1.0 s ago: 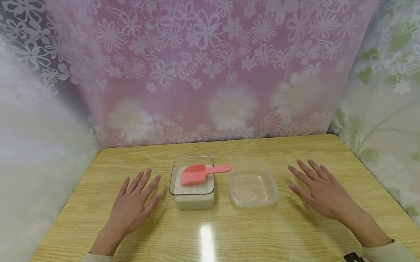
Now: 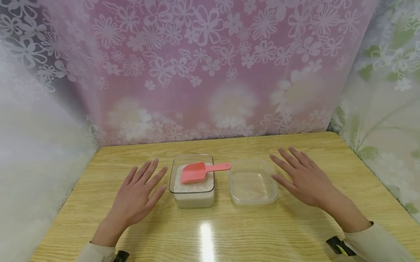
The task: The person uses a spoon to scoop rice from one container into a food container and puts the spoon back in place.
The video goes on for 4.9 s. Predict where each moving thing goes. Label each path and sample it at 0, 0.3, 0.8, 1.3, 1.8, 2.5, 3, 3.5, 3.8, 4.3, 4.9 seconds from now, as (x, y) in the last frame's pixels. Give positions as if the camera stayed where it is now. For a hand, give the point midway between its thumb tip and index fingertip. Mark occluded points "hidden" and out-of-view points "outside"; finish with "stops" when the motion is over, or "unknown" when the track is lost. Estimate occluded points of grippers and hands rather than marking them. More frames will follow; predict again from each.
left hand: (171, 178) (173, 178) (177, 177) (180, 177) (184, 176) stops

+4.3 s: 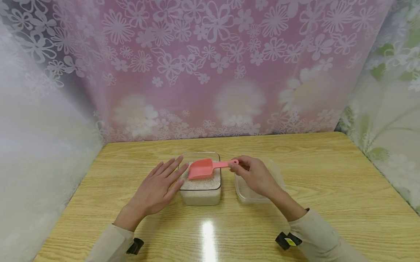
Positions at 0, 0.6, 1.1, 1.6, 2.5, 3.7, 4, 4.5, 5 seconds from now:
pink plastic scoop: (208, 167) (211, 163) (213, 161) (215, 158) (216, 160) stops
right hand: (233, 165) (236, 157) (237, 149) (236, 144) (230, 150) (235, 152) (236, 153) (239, 154) (241, 154)

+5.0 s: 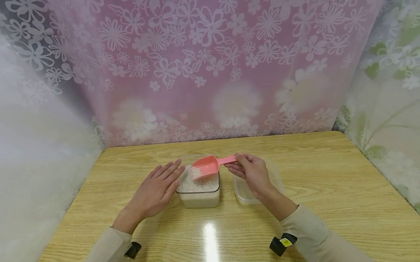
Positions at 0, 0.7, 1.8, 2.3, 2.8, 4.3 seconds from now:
pink plastic scoop: (212, 164) (217, 161) (258, 165) (264, 176) (264, 181) (261, 184)
right hand: (238, 156) (244, 154) (285, 159) (292, 167) (292, 172) (286, 171)

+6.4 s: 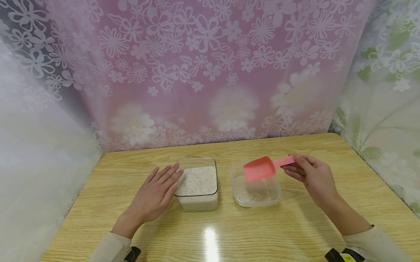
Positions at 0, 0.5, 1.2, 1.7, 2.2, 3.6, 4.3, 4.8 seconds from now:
pink plastic scoop: (266, 167) (253, 158) (229, 158) (218, 163) (213, 166) (208, 173) stops
right hand: (296, 156) (282, 147) (255, 143) (241, 144) (231, 149) (229, 158) (230, 160) (233, 161)

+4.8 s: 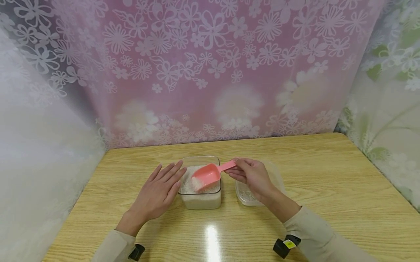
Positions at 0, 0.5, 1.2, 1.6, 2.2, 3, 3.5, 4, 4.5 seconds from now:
pink plastic scoop: (212, 172) (215, 168) (227, 162) (241, 161) (261, 165) (262, 175) stops
right hand: (237, 160) (240, 158) (253, 153) (268, 153) (287, 159) (288, 166) (284, 165) (282, 166) (285, 164)

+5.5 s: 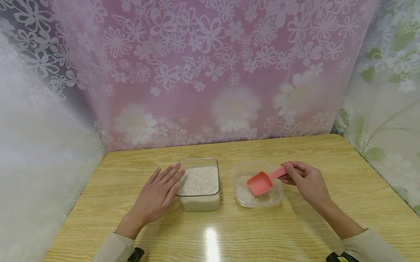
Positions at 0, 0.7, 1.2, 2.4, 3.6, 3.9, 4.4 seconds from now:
pink plastic scoop: (266, 180) (268, 169) (253, 155) (214, 166) (211, 174) stops
right hand: (287, 166) (293, 155) (282, 142) (227, 153) (229, 160) (231, 160) (233, 162)

